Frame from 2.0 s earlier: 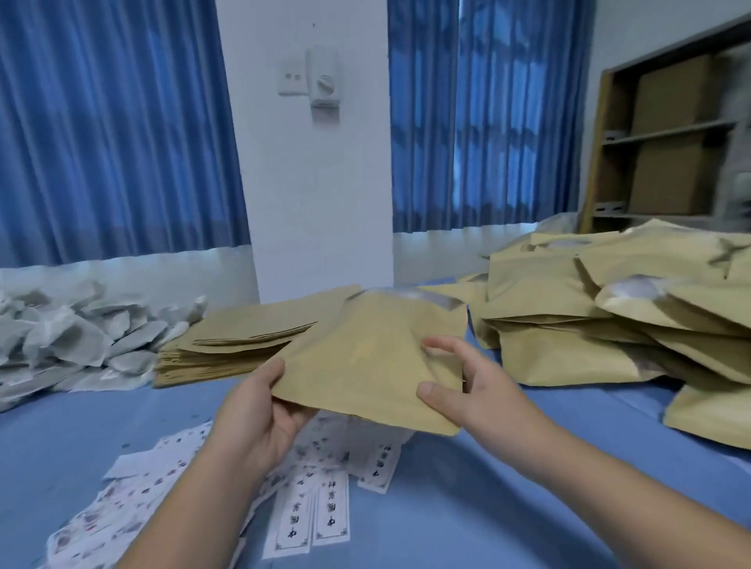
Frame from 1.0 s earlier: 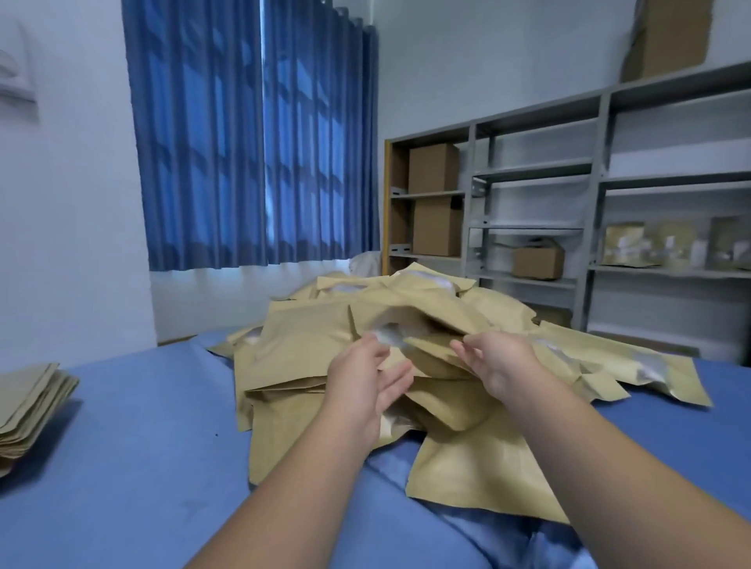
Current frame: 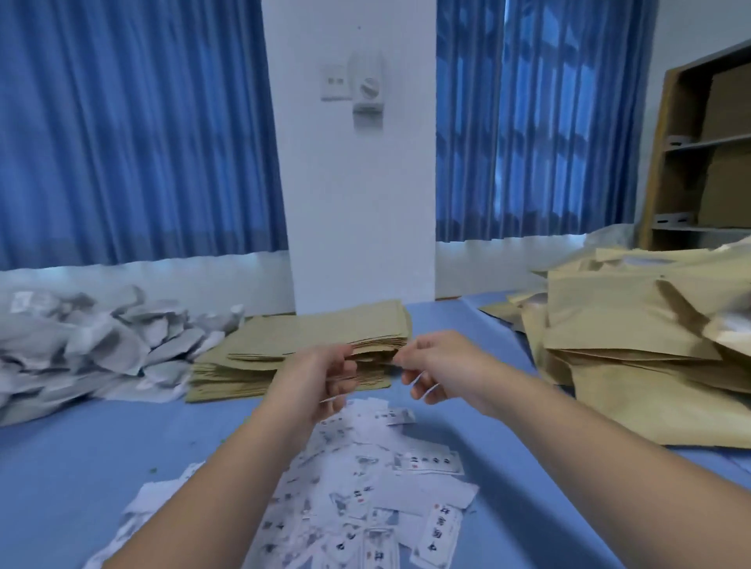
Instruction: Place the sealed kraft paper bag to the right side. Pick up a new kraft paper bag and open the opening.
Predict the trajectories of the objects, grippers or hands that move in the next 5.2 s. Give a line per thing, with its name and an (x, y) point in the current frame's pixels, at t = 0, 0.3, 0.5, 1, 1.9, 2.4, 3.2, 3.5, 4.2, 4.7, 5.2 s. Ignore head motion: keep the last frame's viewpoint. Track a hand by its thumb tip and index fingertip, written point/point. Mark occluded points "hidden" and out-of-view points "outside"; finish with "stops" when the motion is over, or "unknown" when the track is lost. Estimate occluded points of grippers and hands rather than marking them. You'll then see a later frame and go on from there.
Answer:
kraft paper bag: (323, 328) (323, 328) (323, 328) (343, 331) (304, 398) (302, 356) (304, 351) (303, 352) (293, 353) (297, 349) (313, 348)
left hand: (349, 354)/(356, 353) (163, 422)/(177, 415) (151, 439)/(162, 428) (153, 435)/(167, 430) (211, 417)/(218, 424) (155, 400)/(172, 404) (185, 402)/(202, 393) (189, 418)/(205, 409) (173, 435)/(187, 419) (182, 421)/(201, 406) (173, 439)/(198, 410)
right hand: (398, 360)/(397, 366) (323, 402)/(318, 387) (309, 384)/(308, 362) (333, 348)/(330, 349) (170, 352)/(171, 356) (136, 445)/(154, 412) (196, 396)/(193, 404) (176, 413)/(184, 414) (157, 429)/(173, 424) (177, 404)/(185, 412) (183, 395)/(189, 400)

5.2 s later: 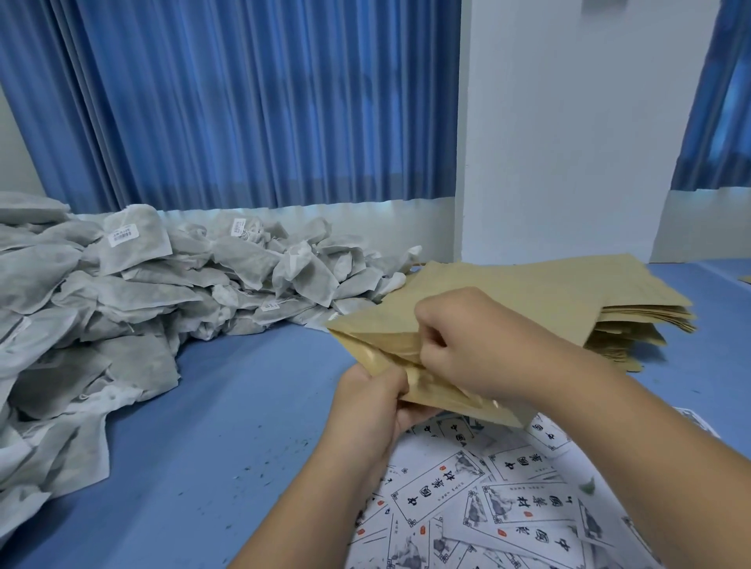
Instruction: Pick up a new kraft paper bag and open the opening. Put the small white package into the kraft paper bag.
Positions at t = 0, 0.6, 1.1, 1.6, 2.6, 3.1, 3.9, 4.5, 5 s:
kraft paper bag: (499, 305) (400, 338) (432, 339) (498, 328) (519, 322) (533, 324) (547, 324) (563, 282) (560, 280)
small white packages: (307, 275) (307, 275) (307, 275) (307, 275) (315, 261) (311, 279) (403, 269) (432, 287) (440, 300)
left hand: (405, 389)/(436, 363) (403, 393)/(415, 386) (387, 374)/(392, 350) (435, 340)/(442, 351) (309, 300)/(327, 269) (302, 285)/(307, 277) (400, 271)/(405, 255) (450, 294)/(456, 257) (437, 319)/(450, 301)
right hand: (424, 343)/(437, 351) (416, 309)/(420, 317) (440, 280)/(448, 286) (485, 266)/(486, 270) (468, 276)/(468, 276) (476, 269)/(478, 268) (471, 273)/(472, 275) (457, 274)/(463, 274) (457, 274)/(458, 275)

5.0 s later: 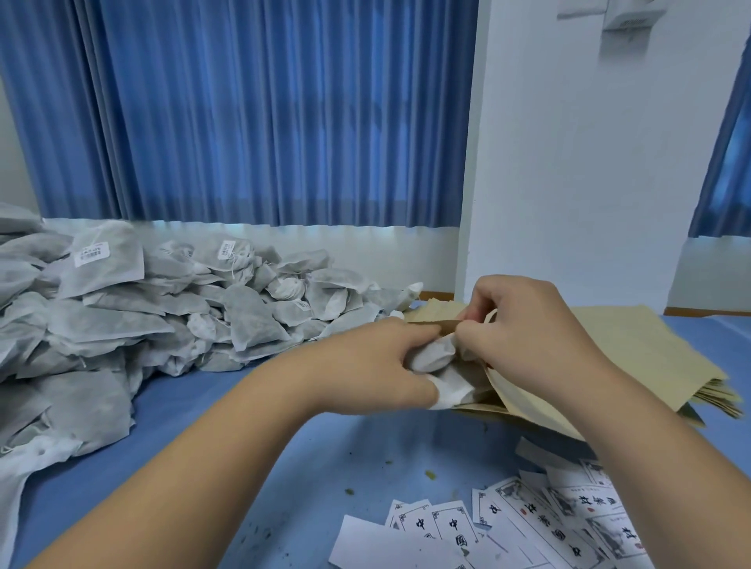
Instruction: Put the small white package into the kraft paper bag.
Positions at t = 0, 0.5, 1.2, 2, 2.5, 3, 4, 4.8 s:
kraft paper bag: (593, 352) (594, 359) (613, 357) (619, 356) (625, 341) (612, 342) (586, 333) (472, 343)
small white packages: (446, 370) (460, 367) (465, 364) (466, 370) (493, 371) hidden hidden hidden
small white package: (349, 334) (349, 334) (369, 336) (354, 377) (414, 319) (461, 378) (470, 371) (411, 321)
left hand: (440, 388)/(457, 364) (454, 380)/(463, 341) (362, 353)/(373, 318) (357, 394)/(353, 362) (412, 340)/(428, 298) (437, 380)/(487, 355) (438, 372)/(443, 356) (409, 325)/(411, 312)
right hand: (467, 331)/(467, 333) (481, 332)/(480, 336) (486, 326)/(487, 330) (480, 330)/(482, 332) (499, 315)/(500, 320) (486, 311)/(485, 320) (470, 306)/(473, 311) (444, 377)/(429, 348)

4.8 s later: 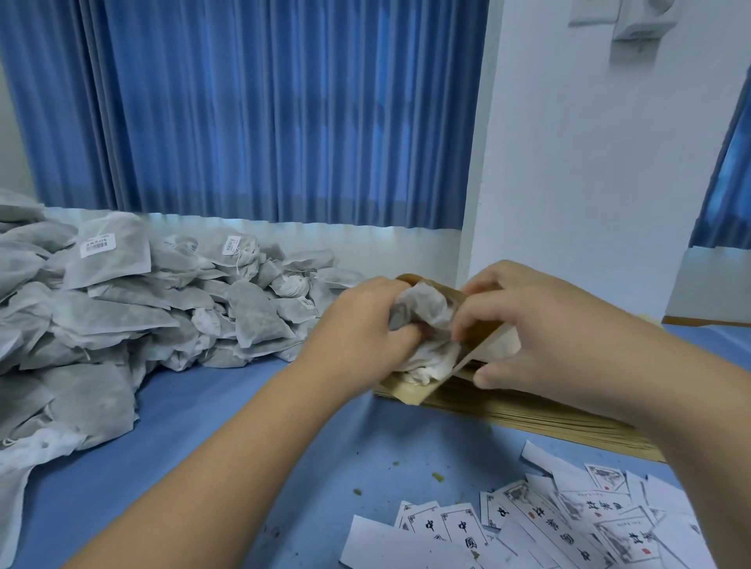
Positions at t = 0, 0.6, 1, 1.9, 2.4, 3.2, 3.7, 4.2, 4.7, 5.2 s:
kraft paper bag: (487, 346) (460, 379) (462, 346) (443, 338) (452, 325) (435, 333) (421, 325) (429, 318) (431, 318) (435, 321)
small white package: (422, 323) (414, 322) (416, 312) (407, 304) (402, 314) (409, 324) (383, 318) (393, 310) (391, 312) (418, 331)
small white package with tag: (255, 314) (255, 314) (255, 314) (255, 314) (255, 314) (255, 314) (255, 314) (264, 333) (286, 350) (354, 332)
left hand: (422, 327)/(424, 314) (432, 362)/(434, 342) (432, 367)/(435, 316) (414, 339)/(418, 303) (414, 338)/(422, 239) (407, 338)/(401, 308) (268, 360)/(271, 343) (234, 317)/(230, 361) (302, 373)/(281, 365) (366, 309)/(357, 325)
right hand: (459, 380)/(445, 350) (457, 329)/(453, 335) (474, 303)/(461, 309) (463, 298)/(456, 305) (471, 283)/(462, 291) (453, 323)/(444, 330) (442, 342)/(438, 352) (448, 334)/(447, 342) (446, 337)/(442, 341) (449, 339)/(437, 339)

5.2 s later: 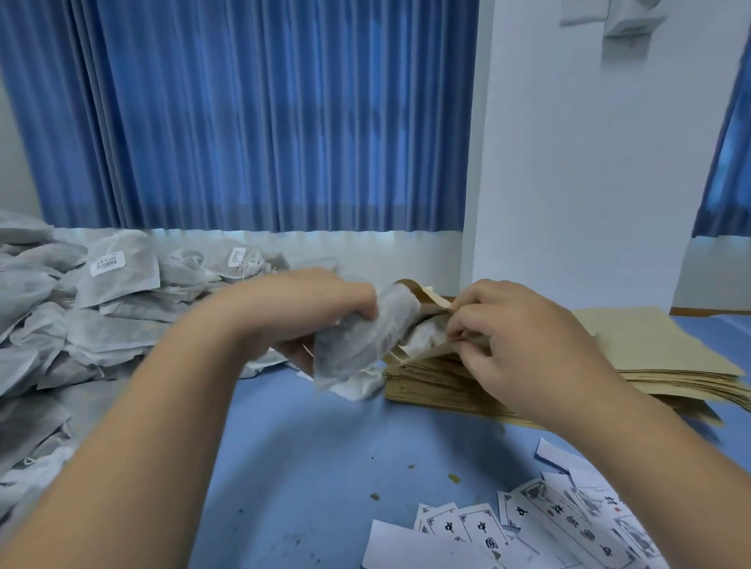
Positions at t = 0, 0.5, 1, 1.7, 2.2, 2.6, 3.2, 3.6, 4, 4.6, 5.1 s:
kraft paper bag: (444, 323) (555, 333) (541, 345) (542, 321) (539, 313) (516, 407) (498, 314) (523, 322) (535, 365) (523, 338) (513, 333)
small white package: (427, 333) (482, 357) (506, 373) hidden hidden hidden hidden hidden hidden hidden hidden
small white package with tag: (364, 337) (429, 372) (450, 382) (505, 386) (511, 372) (527, 363) (512, 382) (523, 369) (525, 366) (494, 360) (489, 365)
left hand: (375, 314)/(366, 330) (424, 335)/(424, 352) (477, 396)/(454, 361) (477, 405)/(477, 303) (475, 382)/(488, 353) (459, 365)/(499, 312) (462, 318)/(487, 312) (489, 307)/(522, 337) (494, 289)/(500, 330) (470, 287)/(497, 290) (456, 282)/(470, 265)
right hand: (458, 339)/(446, 341) (512, 357)/(497, 354) (542, 361)/(515, 341) (561, 354)/(533, 348) (476, 398)/(478, 342) (521, 365)/(525, 350) (507, 378)/(520, 331) (521, 375)/(521, 298) (550, 341)/(576, 281) (460, 370)/(466, 362) (468, 339)/(460, 375)

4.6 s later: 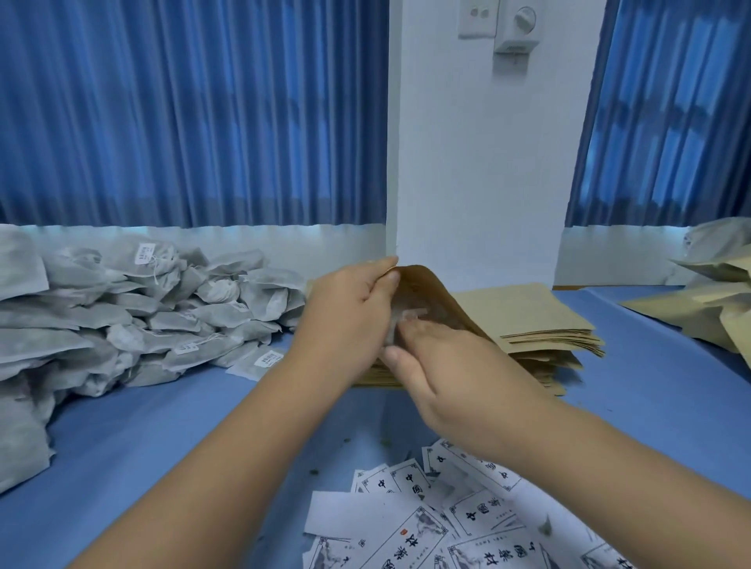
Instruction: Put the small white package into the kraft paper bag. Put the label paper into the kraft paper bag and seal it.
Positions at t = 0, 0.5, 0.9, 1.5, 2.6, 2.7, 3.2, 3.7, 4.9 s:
kraft paper bag: (434, 311) (427, 308) (422, 318) (418, 334) (429, 317) (430, 320) (432, 319) (434, 322) (422, 360)
left hand: (389, 270)/(411, 272) (377, 266)/(389, 251) (369, 262)/(393, 249) (371, 265)/(395, 260) (391, 268)/(412, 254) (392, 268)/(413, 255) (399, 271)/(422, 264) (398, 272)/(420, 267) (375, 494)/(371, 441)
right hand: (383, 342)/(389, 336) (389, 316)/(384, 349) (368, 321)/(378, 358) (335, 528)/(390, 513) (425, 370)/(407, 357) (421, 388)/(396, 380) (398, 367)/(400, 374) (392, 366)/(391, 367) (492, 411)/(495, 417)

